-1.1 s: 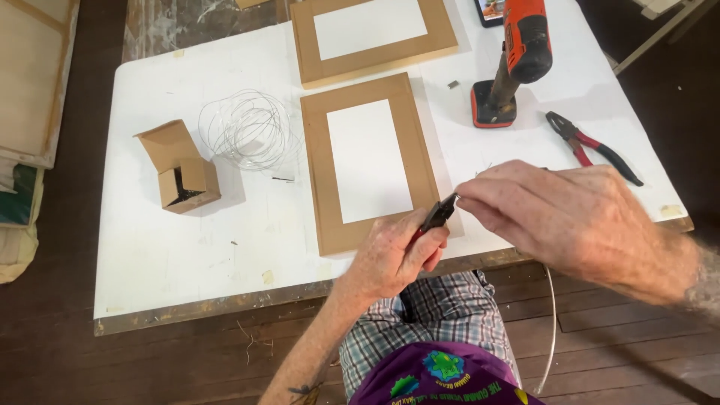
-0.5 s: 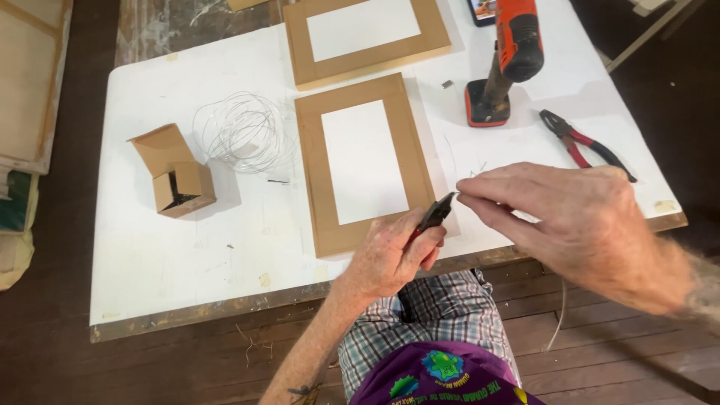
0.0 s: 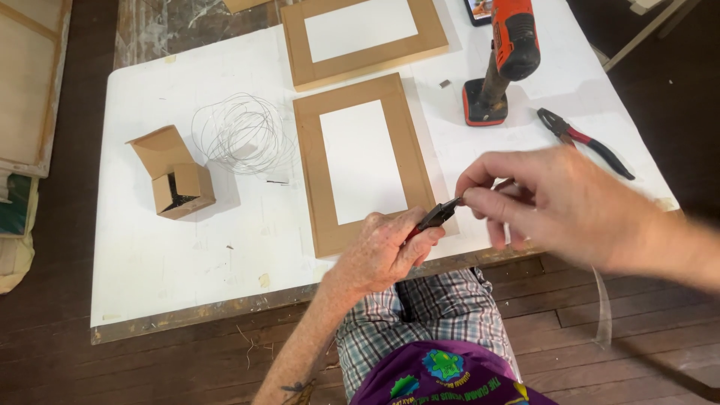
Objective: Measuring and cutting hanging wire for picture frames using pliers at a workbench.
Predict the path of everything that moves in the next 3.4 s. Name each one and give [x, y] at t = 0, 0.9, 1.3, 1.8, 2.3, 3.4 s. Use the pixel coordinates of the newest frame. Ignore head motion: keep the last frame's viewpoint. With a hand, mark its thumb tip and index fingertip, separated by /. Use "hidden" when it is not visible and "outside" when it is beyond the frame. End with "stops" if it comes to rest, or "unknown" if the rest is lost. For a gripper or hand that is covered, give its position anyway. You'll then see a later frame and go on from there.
small black pliers with red handles: [433, 219] [435, 225] [440, 226] [437, 220] [439, 218] [445, 229]
cut length of hanging wire: [594, 273] [555, 255] [577, 281] [577, 268] [585, 283] [573, 262]
left hand: [437, 233]/[425, 239] [433, 237]/[436, 251] [439, 236]/[442, 257] [437, 231]/[439, 255] [439, 231]/[440, 255] [443, 239]/[435, 246]
right hand: [468, 198]/[464, 212] [466, 221]/[462, 224] [478, 217]/[463, 197] [474, 214]/[474, 185] [481, 202]/[473, 182] [477, 212]/[477, 239]

